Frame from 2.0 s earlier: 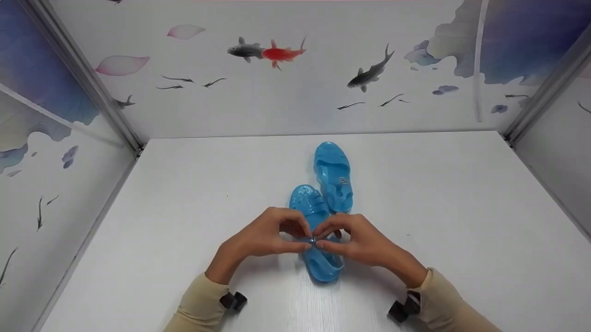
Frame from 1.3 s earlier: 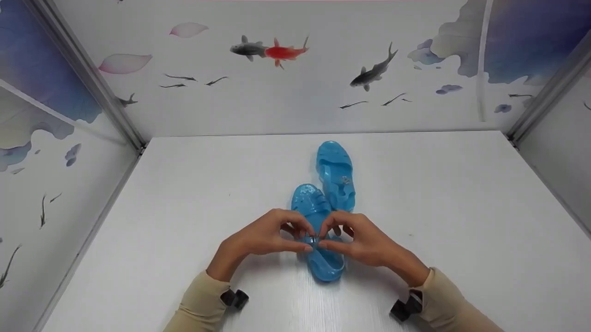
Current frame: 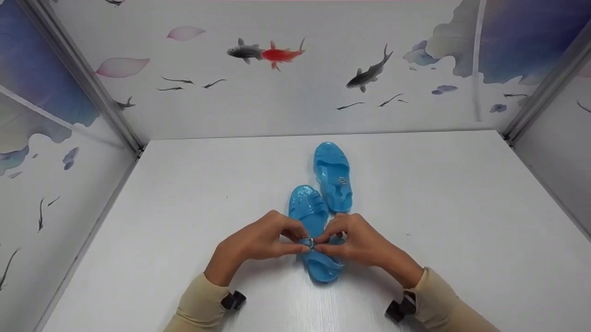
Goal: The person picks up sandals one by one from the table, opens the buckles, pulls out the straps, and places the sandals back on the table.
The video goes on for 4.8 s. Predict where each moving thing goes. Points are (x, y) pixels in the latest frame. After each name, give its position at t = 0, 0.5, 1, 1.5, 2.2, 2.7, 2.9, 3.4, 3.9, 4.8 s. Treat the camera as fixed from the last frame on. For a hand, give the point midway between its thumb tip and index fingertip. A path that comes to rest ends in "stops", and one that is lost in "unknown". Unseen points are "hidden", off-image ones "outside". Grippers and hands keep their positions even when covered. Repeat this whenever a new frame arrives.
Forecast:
right hand: (319, 247) (322, 246) (327, 245) (317, 243) (318, 246) (324, 244) (323, 245) (314, 240) (320, 244) (331, 245)

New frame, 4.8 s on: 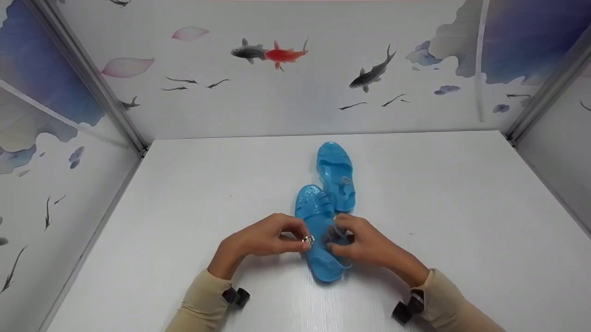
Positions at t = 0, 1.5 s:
blue jelly sandal: (319, 232) (305, 200)
left hand: (312, 246) (298, 211)
right hand: (334, 244) (321, 216)

